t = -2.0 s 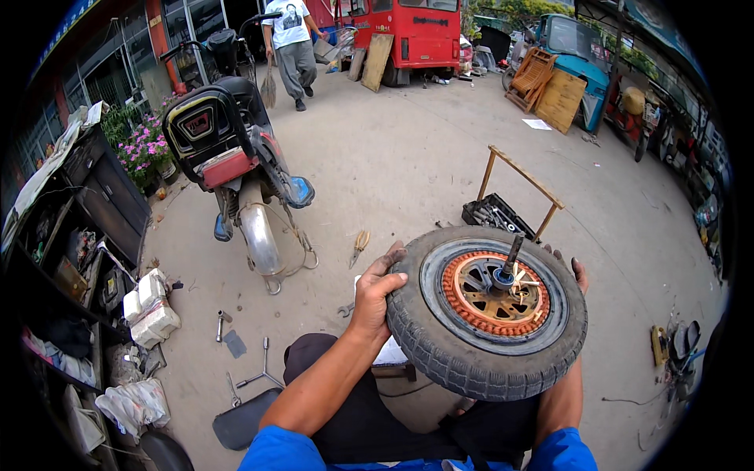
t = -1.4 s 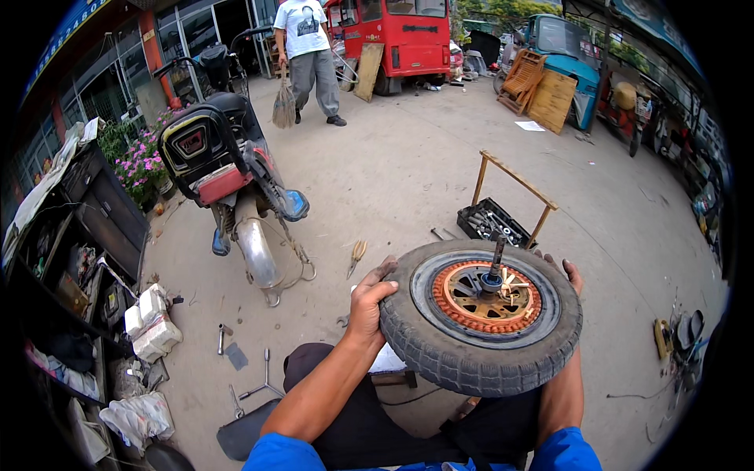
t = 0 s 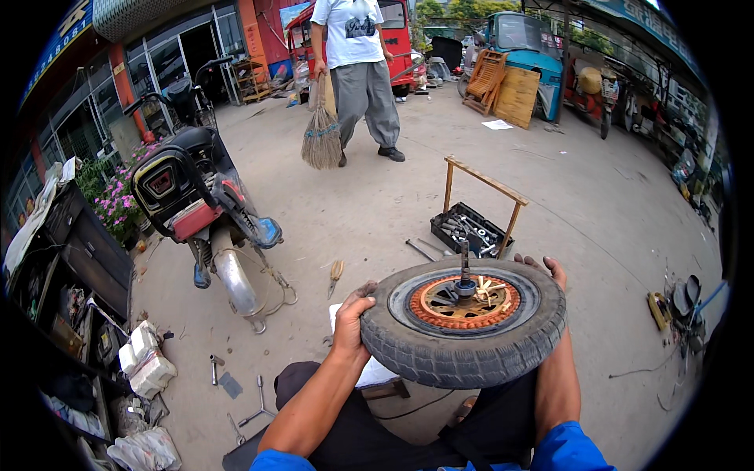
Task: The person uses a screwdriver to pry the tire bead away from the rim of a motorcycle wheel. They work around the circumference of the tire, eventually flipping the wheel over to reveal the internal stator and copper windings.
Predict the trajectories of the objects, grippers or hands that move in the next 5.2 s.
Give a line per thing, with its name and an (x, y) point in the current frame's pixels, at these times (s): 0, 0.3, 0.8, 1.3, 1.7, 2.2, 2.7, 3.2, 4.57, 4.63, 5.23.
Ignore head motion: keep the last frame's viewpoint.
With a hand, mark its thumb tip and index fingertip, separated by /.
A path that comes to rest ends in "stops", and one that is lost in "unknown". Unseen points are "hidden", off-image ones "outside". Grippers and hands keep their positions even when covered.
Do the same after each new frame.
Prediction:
motorcycle wheel with hub motor: (463, 320) (464, 320) (463, 321) (465, 321) (464, 322) (462, 325) (458, 322) (460, 324) (472, 282) (473, 277) (477, 255)
left hand: (370, 300)/(377, 285) (373, 299)/(380, 285) (374, 299)/(380, 284) (372, 301)/(379, 281) (371, 301)/(378, 281) (369, 300)/(378, 278) (369, 304)/(379, 275) (367, 302)/(379, 276) (375, 266)/(402, 269) (374, 262)/(403, 265) (393, 229)/(414, 242)
right hand: (548, 259)/(526, 258) (551, 259)/(528, 259) (552, 259)/(526, 256) (556, 258)/(529, 251) (556, 258)/(529, 251) (559, 254)/(534, 245) (559, 253)/(539, 245) (557, 255)/(533, 246) (560, 256)/(545, 255) (559, 255)/(543, 254) (560, 203)/(544, 210)

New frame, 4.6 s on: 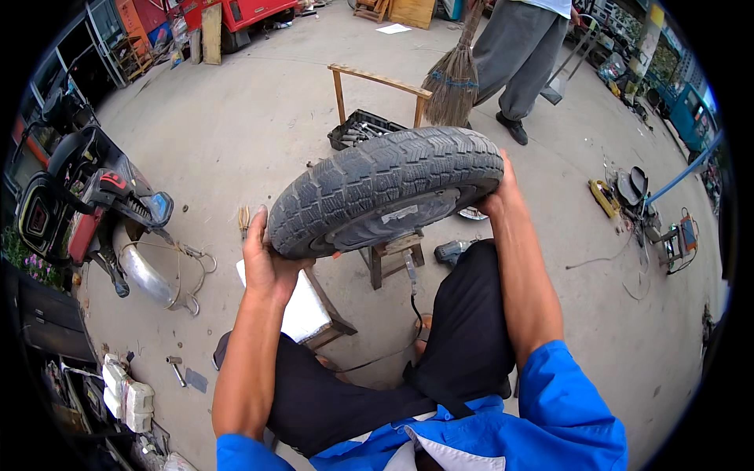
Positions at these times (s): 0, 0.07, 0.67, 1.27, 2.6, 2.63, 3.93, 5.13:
motorcycle wheel with hub motor: (385, 194) (386, 188) (383, 162) (379, 160) (381, 158) (381, 158) (385, 161) (386, 163)
left hand: (260, 209)/(297, 200) (257, 204)/(296, 196) (267, 158)/(303, 164) (263, 176)/(284, 184) (232, 301)/(235, 306) (232, 301)/(236, 306) (229, 299)/(240, 305) (248, 272)/(254, 281)
right hand: (489, 147)/(470, 148) (487, 146)/(468, 146) (479, 86)/(459, 96) (409, 65)/(412, 82) (417, 67)/(418, 84) (417, 67)/(418, 84) (418, 69)/(420, 87) (410, 68)/(415, 88)

